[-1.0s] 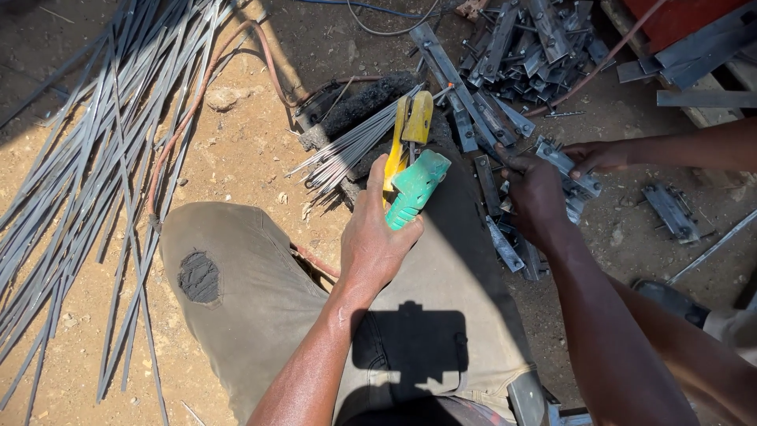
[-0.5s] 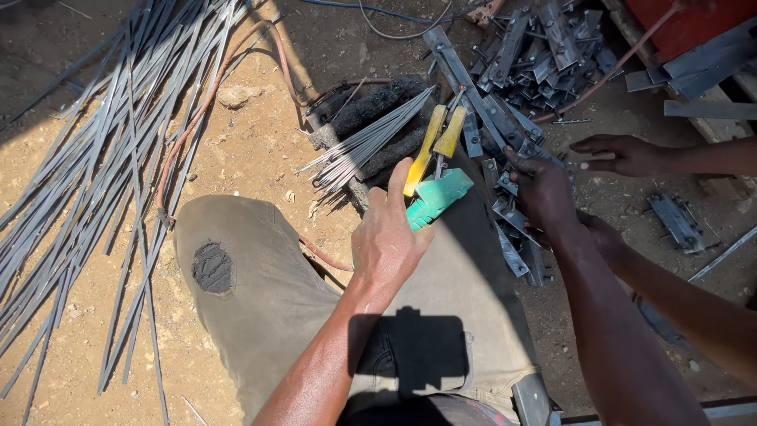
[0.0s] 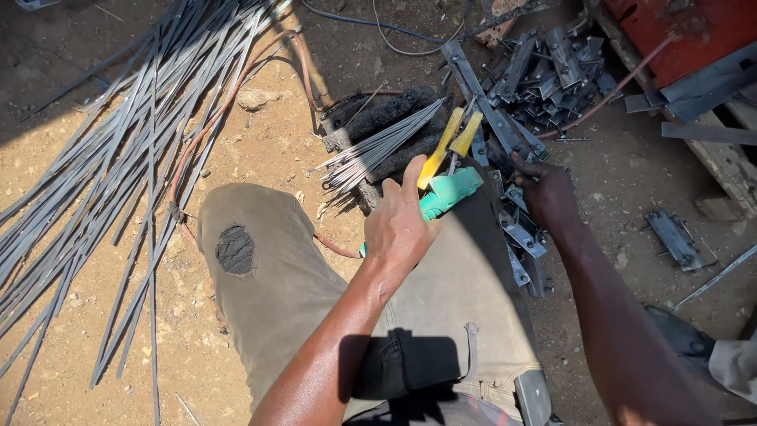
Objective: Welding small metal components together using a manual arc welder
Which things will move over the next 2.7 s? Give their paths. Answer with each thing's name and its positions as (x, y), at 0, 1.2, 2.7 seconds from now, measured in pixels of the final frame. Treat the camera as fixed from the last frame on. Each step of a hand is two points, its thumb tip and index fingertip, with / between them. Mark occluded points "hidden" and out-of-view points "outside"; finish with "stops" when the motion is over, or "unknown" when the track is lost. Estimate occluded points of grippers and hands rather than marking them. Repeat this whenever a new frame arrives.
green and yellow electrode holder: (447, 173) (425, 151) (403, 159)
left hand: (426, 225)/(418, 158) (388, 192)/(403, 127) (413, 204)/(376, 152)
right hand: (520, 174)/(515, 158) (519, 176)/(516, 165) (505, 176)/(499, 173)

